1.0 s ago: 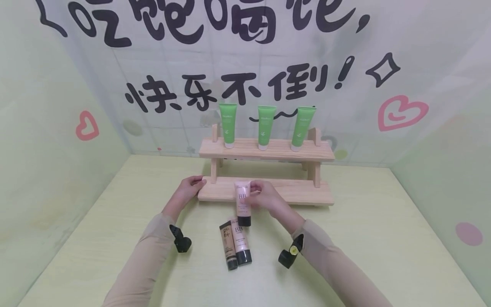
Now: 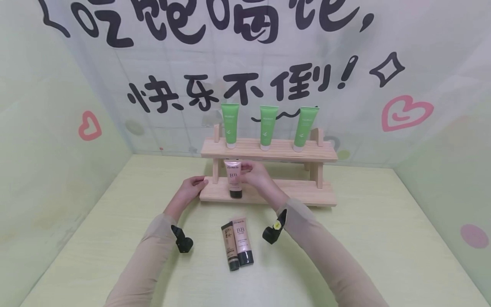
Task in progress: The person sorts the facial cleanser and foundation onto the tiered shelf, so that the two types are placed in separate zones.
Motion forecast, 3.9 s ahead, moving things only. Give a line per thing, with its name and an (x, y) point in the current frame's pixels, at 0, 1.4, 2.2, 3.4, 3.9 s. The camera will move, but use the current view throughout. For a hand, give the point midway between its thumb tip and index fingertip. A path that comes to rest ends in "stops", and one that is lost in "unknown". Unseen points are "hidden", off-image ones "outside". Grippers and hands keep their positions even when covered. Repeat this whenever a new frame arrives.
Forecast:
right hand: (235, 173) (232, 174) (234, 177) (244, 214) (242, 227)

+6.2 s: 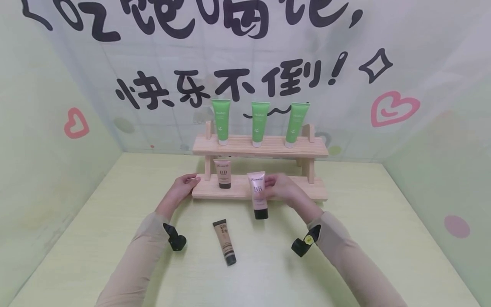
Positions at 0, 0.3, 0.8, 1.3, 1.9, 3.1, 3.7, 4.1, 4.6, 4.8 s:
pink BB cream tube: (259, 195) (260, 185) (261, 175) stops
right hand: (258, 191) (261, 180) (262, 170) (262, 168) (260, 170) (264, 190) (241, 211) (225, 222) (218, 237) (218, 236)

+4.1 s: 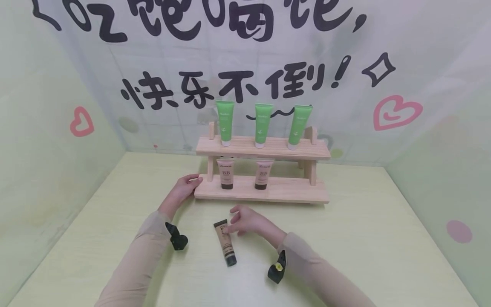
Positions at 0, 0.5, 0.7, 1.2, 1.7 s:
tan foundation tube: (226, 243) (223, 243) (223, 242) (231, 234) (250, 221)
right hand: (227, 222) (220, 237) (220, 236) (230, 225) (251, 212)

